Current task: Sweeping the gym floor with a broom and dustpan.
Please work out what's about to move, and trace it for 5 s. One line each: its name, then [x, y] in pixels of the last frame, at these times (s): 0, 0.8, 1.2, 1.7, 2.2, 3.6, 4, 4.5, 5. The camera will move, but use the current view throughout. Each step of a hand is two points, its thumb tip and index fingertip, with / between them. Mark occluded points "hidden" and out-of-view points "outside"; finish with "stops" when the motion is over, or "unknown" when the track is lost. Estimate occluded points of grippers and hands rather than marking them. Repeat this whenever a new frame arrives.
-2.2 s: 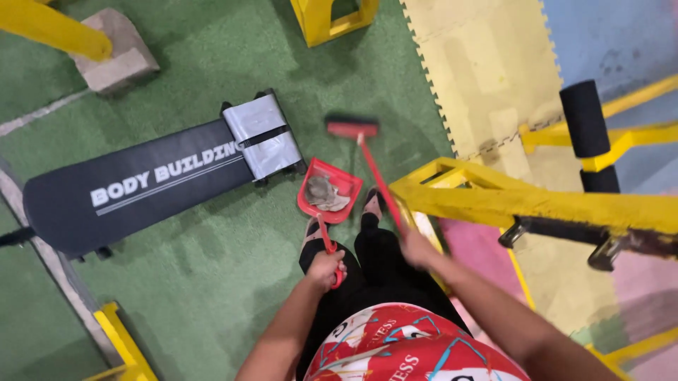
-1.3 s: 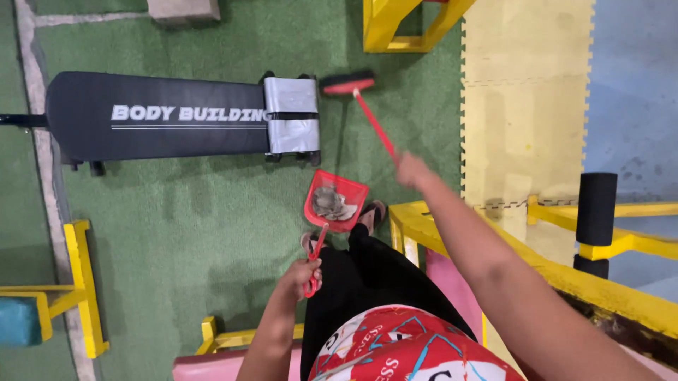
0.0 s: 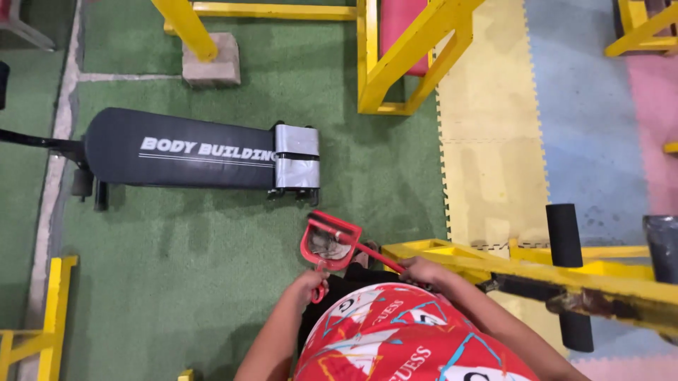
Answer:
red broom: [358, 246] [399, 218] [433, 165] [455, 145] [498, 102] [404, 121] [500, 97] [577, 80] [524, 107]
red dustpan: [328, 247] [342, 221] [369, 165] [378, 127] [371, 103] [372, 101] [419, 97] [469, 93] [471, 99]
left hand: [328, 273]/[326, 277] [309, 269]/[306, 274] [333, 218]/[328, 219] [349, 167]/[345, 171] [347, 128]/[344, 130] [352, 122]/[350, 123] [381, 115]/[376, 117] [437, 119]/[434, 121] [451, 117]/[448, 120]
right hand: [402, 278]/[398, 273] [438, 292]/[441, 281] [446, 210]/[447, 211] [467, 180]/[470, 181] [507, 132]/[507, 134] [417, 164]/[417, 161] [520, 137]/[518, 133] [572, 112]/[577, 115] [562, 148]/[549, 144]

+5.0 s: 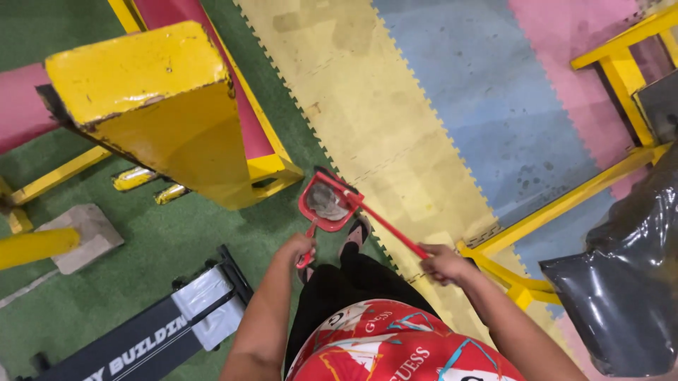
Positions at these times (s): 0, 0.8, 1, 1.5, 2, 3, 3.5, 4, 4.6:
red broom: [375, 216] [361, 220] [353, 218] [385, 129] [434, 41] [403, 85] [410, 114] [380, 133] [343, 15]
red dustpan: [328, 205] [322, 207] [314, 206] [341, 169] [365, 132] [366, 137] [368, 149] [360, 156] [344, 120]
left hand: [316, 241]/[315, 245] [316, 240]/[316, 247] [310, 241]/[308, 249] [325, 219]/[324, 225] [371, 181]/[371, 187] [391, 171]/[395, 175] [391, 175]/[396, 179] [373, 180]/[378, 184] [367, 149]/[371, 152]
right hand: [423, 266]/[415, 247] [389, 260]/[385, 248] [388, 264]/[387, 244] [419, 189]/[414, 174] [476, 68]/[470, 69] [483, 89]/[464, 84] [458, 131]/[445, 121] [448, 148]/[429, 132] [386, 21]/[375, 24]

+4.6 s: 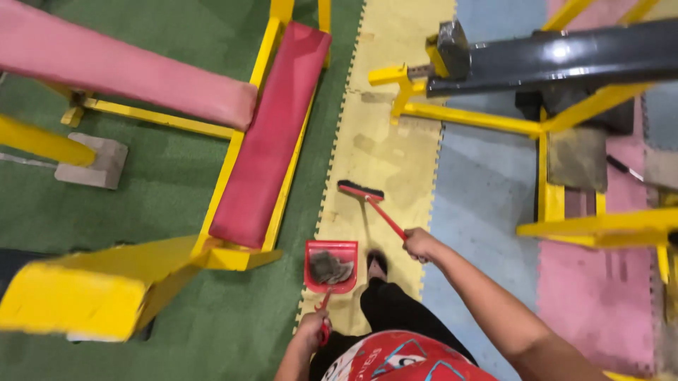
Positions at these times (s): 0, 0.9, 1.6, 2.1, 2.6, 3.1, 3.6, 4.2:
red broom: [380, 212] [368, 241] [370, 204] [367, 242] [391, 181] [371, 233] [369, 238] [376, 174]
red dustpan: [331, 269] [334, 257] [333, 253] [333, 258] [334, 257] [334, 258] [332, 258] [329, 247]
left hand: [327, 307]/[327, 313] [338, 301]/[340, 307] [337, 297]/[340, 305] [334, 298]/[337, 307] [335, 299]/[338, 309] [335, 298]/[337, 307] [336, 303]/[338, 308] [334, 290]/[335, 296]
right hand: [404, 244]/[398, 235] [416, 265]/[402, 258] [403, 249]/[398, 243] [413, 267]/[400, 254] [413, 215]/[408, 212] [408, 270]/[398, 261] [413, 259]/[403, 247] [398, 211]/[394, 206]

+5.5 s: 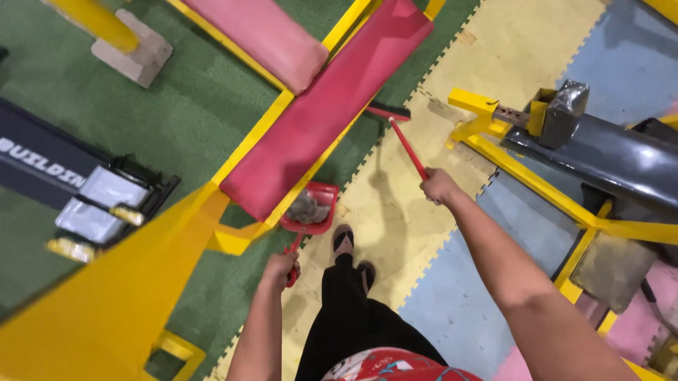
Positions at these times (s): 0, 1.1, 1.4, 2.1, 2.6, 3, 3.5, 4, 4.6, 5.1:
red broom: [404, 141] [374, 155] [368, 162] [369, 155] [346, 189] [339, 209] [428, 147] [414, 183] [473, 108] [430, 202]
red dustpan: [310, 210] [307, 200] [309, 200] [309, 199] [308, 202] [307, 202] [342, 186] [372, 183] [381, 183] [383, 188]
left hand: [296, 252]/[296, 258] [291, 230]/[291, 237] [289, 230]/[289, 236] [290, 227]/[289, 231] [290, 227]/[290, 232] [293, 232]/[292, 236] [319, 236]/[316, 246] [364, 228]/[364, 232] [375, 229]/[374, 232] [375, 228]/[374, 233]
right hand: [422, 185]/[420, 178] [396, 198]/[391, 189] [375, 207]/[377, 199] [391, 192]/[388, 182] [363, 229]/[361, 214] [375, 251]/[369, 235] [446, 185]/[441, 182] [435, 236]/[428, 235] [487, 157]/[479, 151] [475, 250]/[459, 234]

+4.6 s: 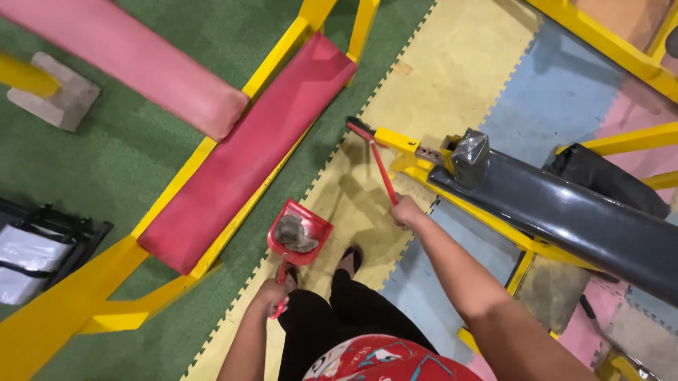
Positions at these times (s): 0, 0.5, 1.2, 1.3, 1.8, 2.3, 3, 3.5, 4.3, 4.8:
red broom: [378, 161] [340, 258] [408, 244] [383, 256] [359, 313] [480, 310] [436, 333] [544, 329] [505, 323] [556, 304]
red dustpan: [298, 235] [300, 240] [310, 266] [309, 272] [324, 288] [385, 288] [414, 306] [419, 305] [457, 285] [475, 249]
left hand: [291, 285]/[290, 288] [291, 284]/[290, 288] [282, 315]/[280, 316] [286, 316]/[284, 317] [296, 322]/[294, 324] [352, 326]/[346, 329] [388, 344]/[384, 347] [391, 346]/[388, 346] [421, 318]/[419, 315] [449, 267]/[436, 274]
right hand: [393, 210]/[388, 202] [381, 308]/[370, 289] [411, 287]/[404, 277] [386, 309]/[382, 302] outside/[382, 353] [489, 356]/[485, 353] outside [536, 379]/[536, 373] outside/[516, 380] [584, 357]/[588, 365]

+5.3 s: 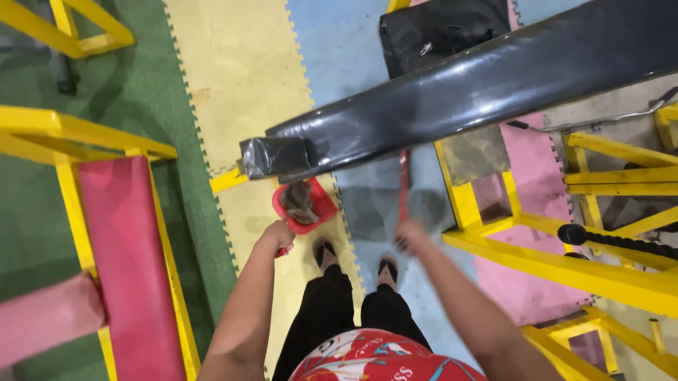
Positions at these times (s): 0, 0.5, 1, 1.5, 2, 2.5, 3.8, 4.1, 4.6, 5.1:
red broom: [404, 190] [341, 220] [409, 186] [321, 226] [300, 267] [247, 286] [202, 62] [199, 138] [183, 85] [173, 134]
red dustpan: [303, 206] [294, 202] [291, 200] [288, 208] [283, 248] [217, 267] [157, 178] [149, 165] [158, 160] [154, 156]
left hand: [289, 237]/[286, 221] [279, 235]/[282, 231] [275, 240]/[272, 209] [280, 252]/[280, 250] [279, 307]/[280, 305] [233, 334]/[232, 327] [147, 231]/[148, 228] [144, 210]/[151, 210] [148, 202]/[151, 203] [143, 201]/[145, 203]
right hand: [394, 235]/[396, 238] [385, 273]/[376, 257] [410, 219]/[413, 219] [353, 274]/[346, 259] [369, 315]/[356, 288] [325, 318]/[305, 297] [220, 97]/[220, 99] [232, 180]/[231, 177] [223, 122]/[220, 114] [199, 175]/[201, 173]

